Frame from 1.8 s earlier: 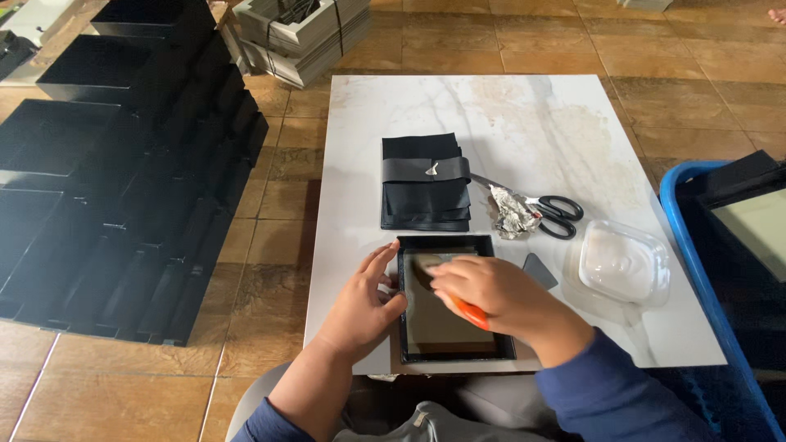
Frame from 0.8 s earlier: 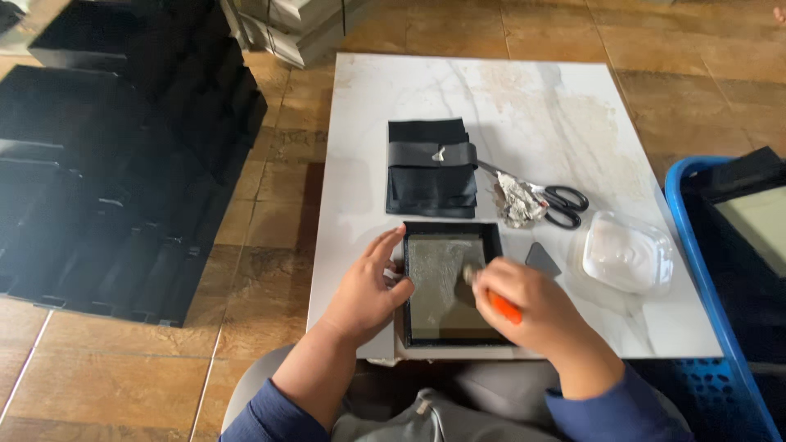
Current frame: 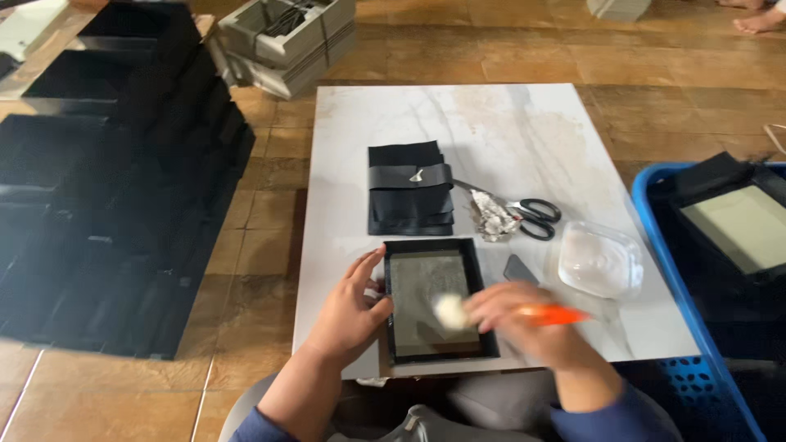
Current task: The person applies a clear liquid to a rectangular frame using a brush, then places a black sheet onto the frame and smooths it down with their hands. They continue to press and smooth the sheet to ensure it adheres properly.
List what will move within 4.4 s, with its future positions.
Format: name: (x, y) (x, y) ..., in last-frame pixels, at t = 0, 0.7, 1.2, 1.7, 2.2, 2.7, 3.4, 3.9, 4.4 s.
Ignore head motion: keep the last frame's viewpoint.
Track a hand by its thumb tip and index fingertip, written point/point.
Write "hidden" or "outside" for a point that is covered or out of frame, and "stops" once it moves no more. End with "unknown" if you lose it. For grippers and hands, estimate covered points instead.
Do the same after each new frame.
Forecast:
paintbrush with orange handle: (510, 313) (592, 285) stops
shallow black rectangular box frame: (437, 301) (439, 303) (438, 302) (437, 304) (438, 319) (445, 315) (452, 308) stops
black lining sheet: hidden hidden (404, 199) (407, 204) (481, 225) (467, 302) (453, 298) stops
left hand: (385, 303)/(384, 249) (386, 299)/(382, 246) (388, 290)/(382, 243) (391, 289)/(384, 245) (393, 256)/(395, 256) (379, 324)/(381, 278) (387, 322)/(390, 279) stops
right hand: (500, 316)/(478, 323) (561, 296)/(560, 305) (418, 225)/(414, 200) (433, 217)/(436, 220) (529, 257)/(526, 243) (525, 308)/(508, 285) (508, 305)/(490, 280) stops

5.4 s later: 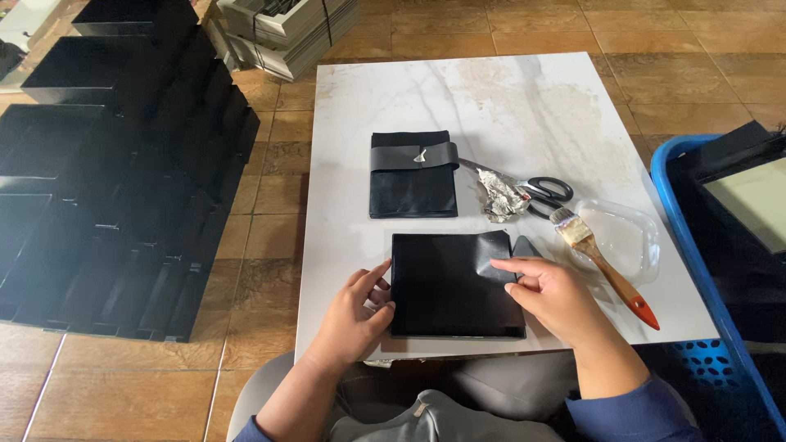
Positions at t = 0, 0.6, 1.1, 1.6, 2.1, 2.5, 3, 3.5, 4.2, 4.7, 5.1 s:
black lining sheet: (456, 284) (450, 284) (453, 285) (453, 285) (452, 286) (450, 282) (439, 289) (440, 288) (447, 294) (443, 292) (440, 289)
left hand: (389, 306)/(392, 262) (389, 306)/(392, 262) (391, 307)/(392, 263) (391, 308)/(392, 263) (392, 308)/(388, 267) (391, 308)/(387, 264) (399, 348)/(406, 322) (399, 346)/(405, 338) (401, 360)/(415, 336) (400, 359)/(415, 336) (431, 339)/(439, 323)
right hand: (511, 286)/(490, 265) (500, 290)/(481, 264) (429, 330)/(409, 274) (423, 325)/(408, 275) (419, 308)/(420, 285) (425, 349)/(429, 333) (500, 337)/(488, 317) (499, 336)/(493, 331) (502, 335)/(483, 313) (503, 338)/(483, 319) (490, 339)/(479, 322)

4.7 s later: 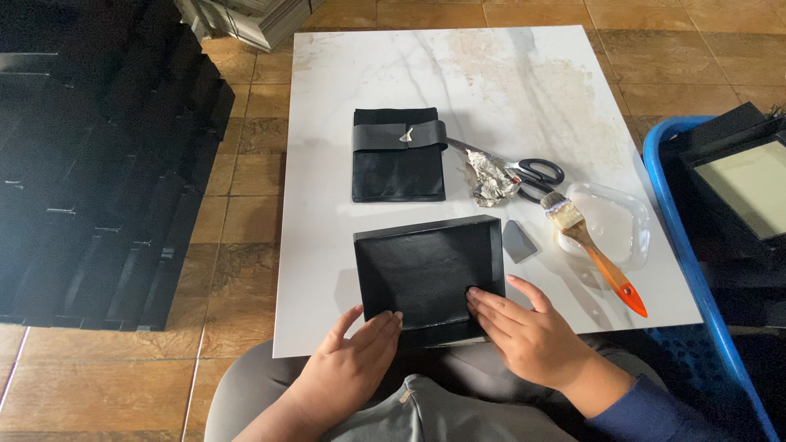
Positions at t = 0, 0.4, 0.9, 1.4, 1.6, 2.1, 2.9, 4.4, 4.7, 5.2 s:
shallow black rectangular box frame: (430, 280) (426, 278) (428, 279) (430, 281) (429, 280) (426, 272) (404, 285) (422, 277) stops
black lining sheet: (429, 281) (425, 278) (427, 279) (428, 281) (428, 280) (425, 273) (404, 286) (417, 280) stops
crumpled stained white rag: (490, 178) (490, 178) (490, 178) (490, 178) (490, 178) (490, 178) (490, 178) (393, 227) (415, 240) (430, 293)
left hand: (383, 352)/(399, 327) (416, 331)/(424, 313) (413, 334)/(424, 319) (415, 339)/(426, 317) (416, 342)/(427, 318) (397, 321)/(405, 319) (335, 327)/(357, 322) (350, 260)/(366, 222) (351, 261)/(370, 222) (351, 262)/(373, 225)
right hand: (490, 328)/(470, 308) (477, 330)/(466, 312) (474, 332)/(458, 308) (477, 330)/(459, 312) (473, 333)/(458, 313) (470, 324)/(445, 305) (436, 268)/(425, 272) (408, 249)/(410, 253) (429, 266)/(438, 275) (431, 307)/(442, 299)

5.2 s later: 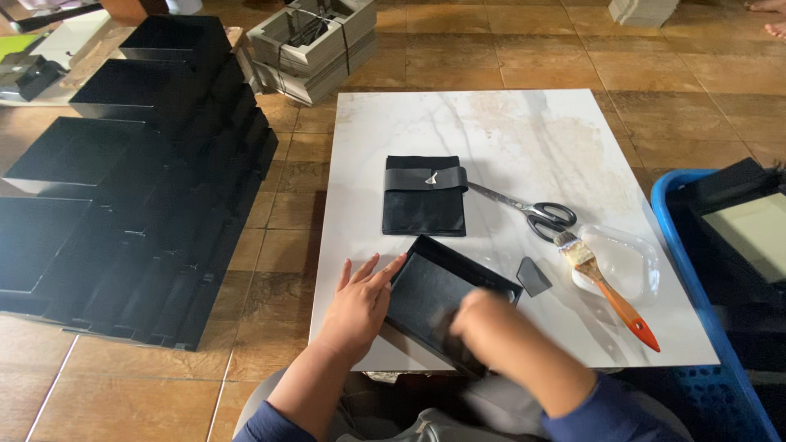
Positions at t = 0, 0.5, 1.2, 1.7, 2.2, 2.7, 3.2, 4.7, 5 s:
shallow black rectangular box frame: (448, 304) (451, 301) (450, 301) (450, 299) (453, 301) (450, 299) (436, 320) (421, 320) (423, 323)
black lining sheet: (443, 306) (445, 302) (445, 308) (445, 307) (450, 300) (448, 302) (436, 325) (424, 325) (425, 328)
crumpled stained white rag: (452, 323) (455, 298) (444, 300) (436, 301) (415, 312) (450, 271) (437, 318) (436, 290) (444, 294)
left hand: (383, 287)/(403, 256) (386, 286)/(404, 257) (386, 290)/(401, 257) (383, 289)/(402, 256) (386, 289)/(401, 265) (386, 287)/(401, 258) (398, 335)/(419, 303) (420, 290)/(430, 288) (432, 286)/(438, 285)
right hand: (453, 336)/(463, 329) (472, 314)/(473, 321) (426, 273)/(430, 273) (438, 270)/(436, 270) (433, 318)/(434, 325) (464, 284)/(461, 286) (476, 274)/(472, 243) (447, 255)/(446, 249) (449, 255)/(444, 253)

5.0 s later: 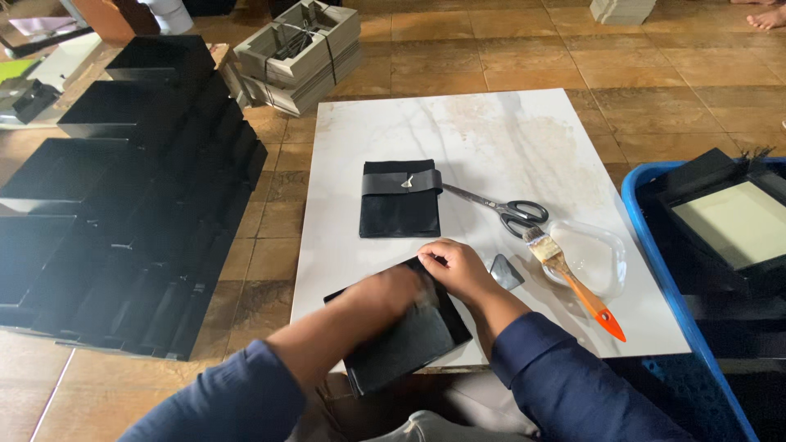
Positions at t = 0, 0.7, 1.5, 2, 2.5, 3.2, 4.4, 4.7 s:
shallow black rectangular box frame: (398, 323) (399, 323) (400, 323) (402, 323) (404, 329) (402, 331) (413, 347) (416, 348)
black lining sheet: (400, 328) (398, 315) (404, 329) (399, 313) (403, 323) (402, 333) (413, 351) (414, 350)
crumpled stained white rag: (421, 295) (444, 340) (418, 298) (448, 346) (446, 335) (364, 338) (405, 304) (465, 230)
left hand: (409, 287)/(415, 286) (425, 335)/(455, 343) (404, 301)/(404, 295) (434, 351)/(455, 348) (444, 331)/(454, 335) (354, 348)/(354, 340) (399, 307)/(386, 287) (357, 325)/(364, 307)
right hand: (422, 256)/(417, 254) (424, 257)/(420, 259) (422, 257)/(420, 255) (425, 260)/(421, 260) (426, 262)/(423, 257) (422, 264)/(419, 262) (421, 292)/(417, 298) (475, 276)/(478, 233)

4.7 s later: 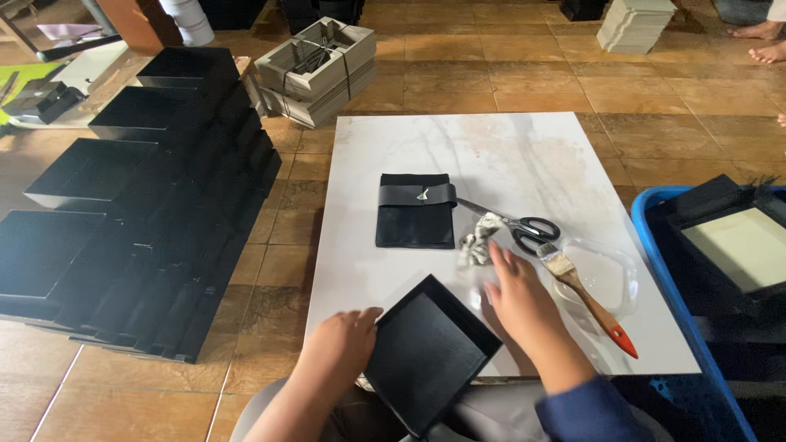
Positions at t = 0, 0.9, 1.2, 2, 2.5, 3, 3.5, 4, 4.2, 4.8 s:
shallow black rectangular box frame: (429, 354) (454, 339) (453, 337) (459, 331) (457, 322) (460, 321) (460, 320) (459, 318) (459, 316) (449, 351)
black lining sheet: (426, 355) (452, 341) (450, 338) (458, 333) (455, 323) (457, 321) (459, 321) (459, 327) (457, 317) (448, 358)
small gray plastic scraper: (504, 286) (457, 295) (475, 351) (465, 357) (458, 361) hidden hidden hidden (453, 364) hidden
left hand: (371, 328)/(378, 310) (405, 313)/(404, 275) (407, 310)/(404, 275) (412, 311)/(407, 272) (411, 306)/(405, 270) (413, 306)/(406, 272) (412, 306)/(404, 274) (407, 306)/(402, 274) (408, 306)/(404, 275) (407, 308)/(410, 281)
right hand: (487, 285)/(491, 243) (471, 300)/(472, 304) (493, 358)/(494, 364) (467, 303)/(469, 303) (481, 361)/(476, 363) (466, 342)/(461, 344) (435, 312)/(444, 323) (436, 305)/(436, 308) (466, 368)/(480, 374) (436, 317)/(441, 323)

